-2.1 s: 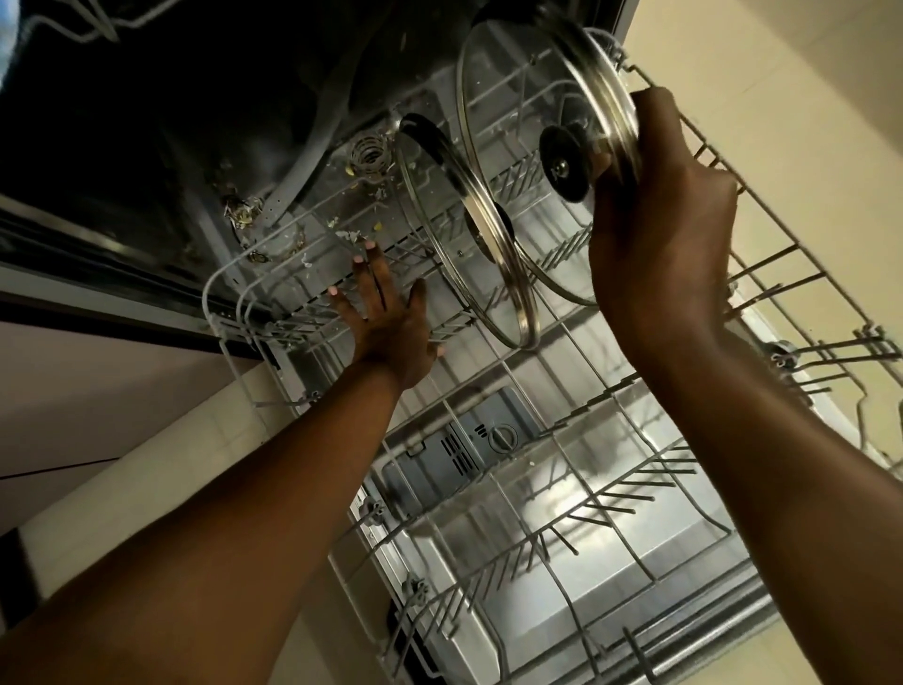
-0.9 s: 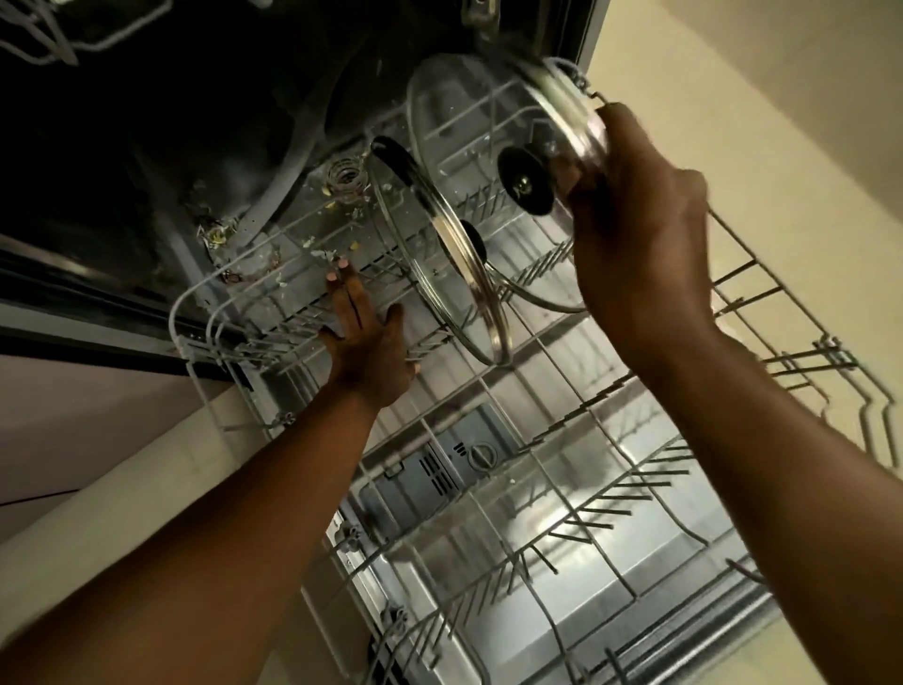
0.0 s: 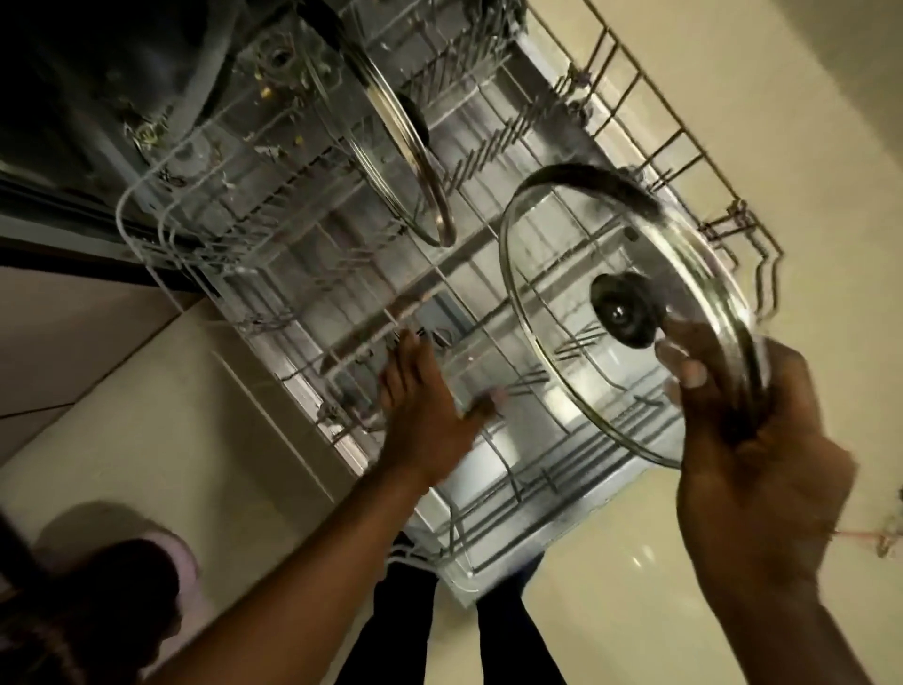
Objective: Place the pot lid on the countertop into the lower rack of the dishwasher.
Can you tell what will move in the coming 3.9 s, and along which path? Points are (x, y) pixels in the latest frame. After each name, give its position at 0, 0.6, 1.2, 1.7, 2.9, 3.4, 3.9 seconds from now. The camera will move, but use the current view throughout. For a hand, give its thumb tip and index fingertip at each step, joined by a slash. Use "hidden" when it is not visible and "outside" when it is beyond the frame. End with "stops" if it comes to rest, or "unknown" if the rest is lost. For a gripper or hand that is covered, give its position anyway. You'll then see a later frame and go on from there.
large glass pot lid: (629, 311) (548, 286) (617, 359) (560, 375) (521, 310) (653, 337) (719, 321)
left hand: (507, 391)/(428, 329) (477, 437)/(450, 370) (463, 437)/(450, 371) (457, 436)/(452, 371) (463, 435)/(454, 369) stops
right hand: (689, 360)/(710, 334) (604, 310)/(604, 255) (664, 372)/(681, 330) (628, 377)/(632, 341) (569, 320)/(568, 293) (723, 327)/(706, 298) (779, 303)/(767, 259)

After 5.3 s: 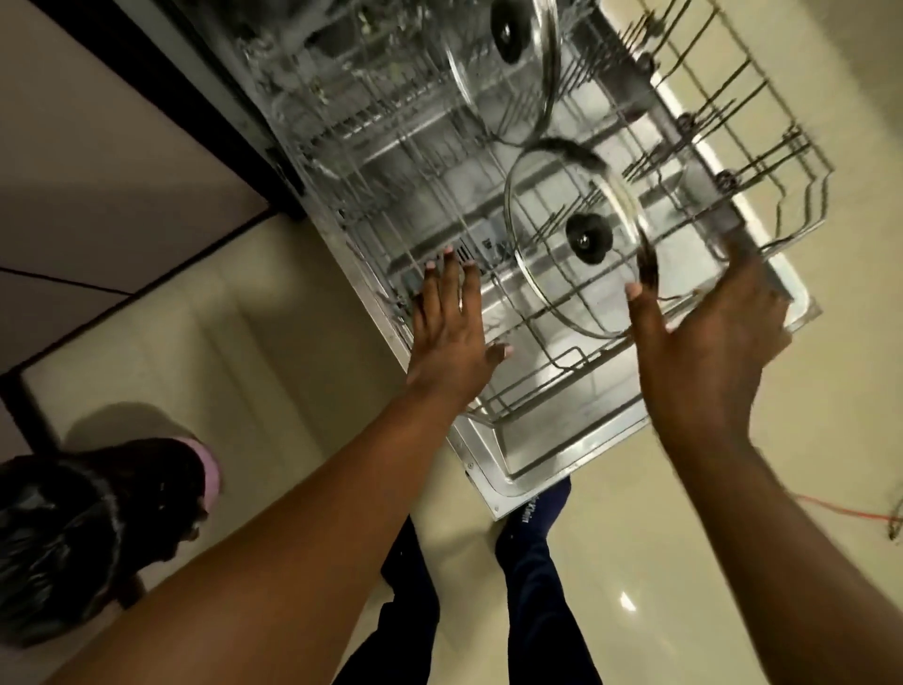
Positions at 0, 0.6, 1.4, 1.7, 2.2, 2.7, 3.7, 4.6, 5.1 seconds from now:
medium glass pot lid: hidden hidden hidden hidden hidden hidden hidden outside (841, 131)

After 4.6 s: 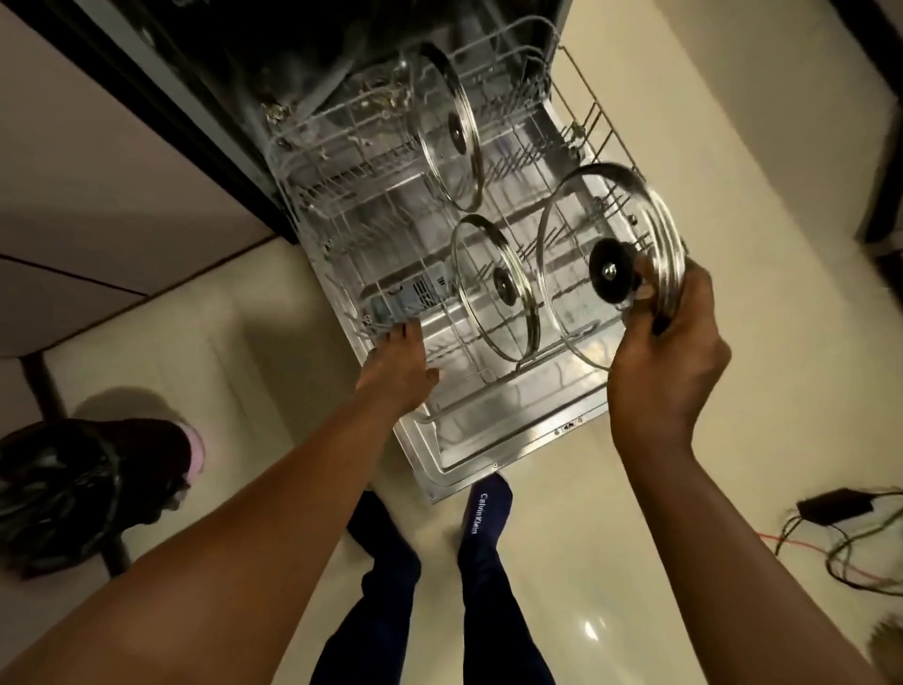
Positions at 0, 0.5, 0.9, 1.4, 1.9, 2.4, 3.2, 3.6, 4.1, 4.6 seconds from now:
medium glass pot lid: (610, 267) (594, 245) (541, 275) (533, 268) stops
left hand: (441, 370)/(411, 321) (436, 376)/(400, 305) (432, 383)/(401, 308) (426, 366)/(401, 306) (222, 359)/(181, 270) unknown
right hand: (652, 290)/(661, 263) (627, 269)/(639, 248) (567, 284)/(562, 249) (557, 234)/(559, 236) (348, 353)/(343, 319) unknown

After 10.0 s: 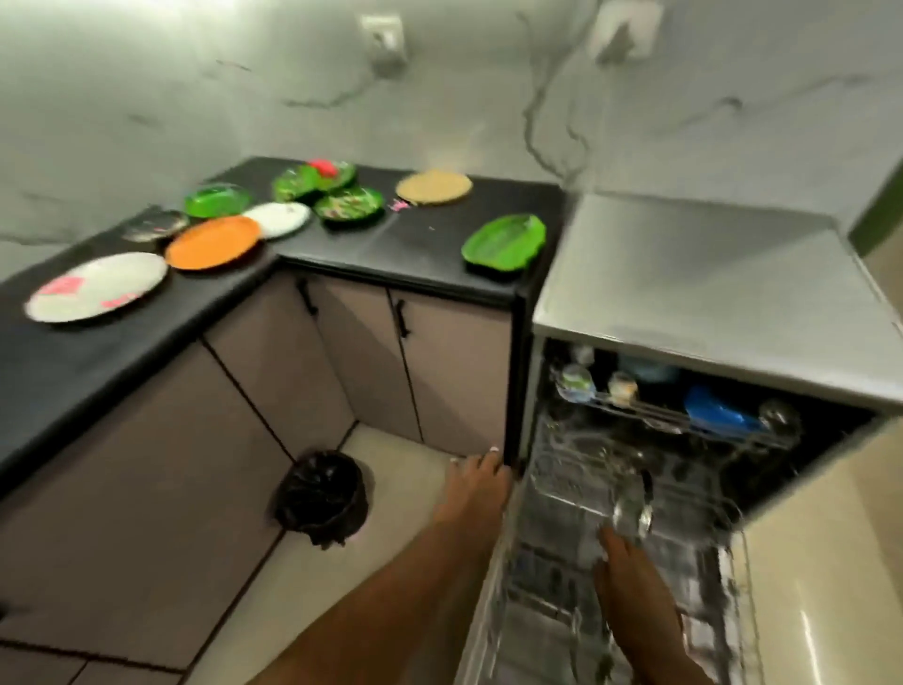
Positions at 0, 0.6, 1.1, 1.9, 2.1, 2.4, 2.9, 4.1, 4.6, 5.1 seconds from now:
small glass pot lid: (155, 226) (155, 226) (155, 226) (155, 226) (155, 226) (157, 224) (186, 198) (359, 390) (486, 616) outside
left hand: (503, 500)/(504, 463) (283, 387)/(275, 361) (191, 296)/(181, 289) (221, 262)/(206, 248) (223, 264)/(208, 241) (222, 264)/(208, 242) (224, 265)/(213, 250) (303, 389)/(315, 378) (395, 522)/(406, 501) (507, 681)/(517, 644)
right hand: (599, 556)/(595, 533) (374, 410)/(373, 401) (265, 319)/(262, 311) (200, 205)/(207, 211) (173, 206)/(191, 214) (174, 223)/(176, 226) (205, 205)/(203, 201) (374, 410)/(383, 396) (501, 649)/(520, 630) outside

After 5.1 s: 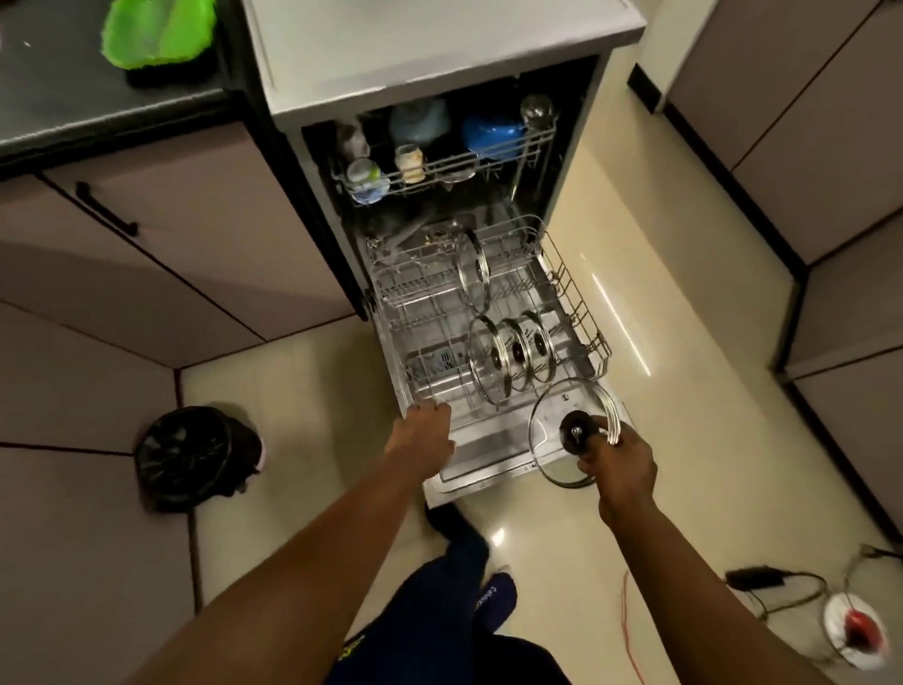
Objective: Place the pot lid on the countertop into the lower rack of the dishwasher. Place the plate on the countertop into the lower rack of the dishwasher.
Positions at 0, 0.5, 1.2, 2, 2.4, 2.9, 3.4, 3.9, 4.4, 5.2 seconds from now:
small glass pot lid: (574, 432) (587, 346) (565, 324) (552, 323) (552, 323) hidden hidden hidden hidden hidden
left hand: (450, 441)/(443, 414) (500, 408)/(485, 393) (500, 431)/(488, 410) (495, 423)/(490, 408) (461, 354)/(460, 347) (316, 291)/(307, 274) (11, 296)/outside outside outside outside
right hand: (592, 445)/(588, 421) (603, 367)/(596, 352) (572, 331)/(574, 324) (586, 330)/(584, 342) (555, 341)/(546, 329) (419, 253)/(404, 249) (118, 227)/(100, 222) outside outside outside

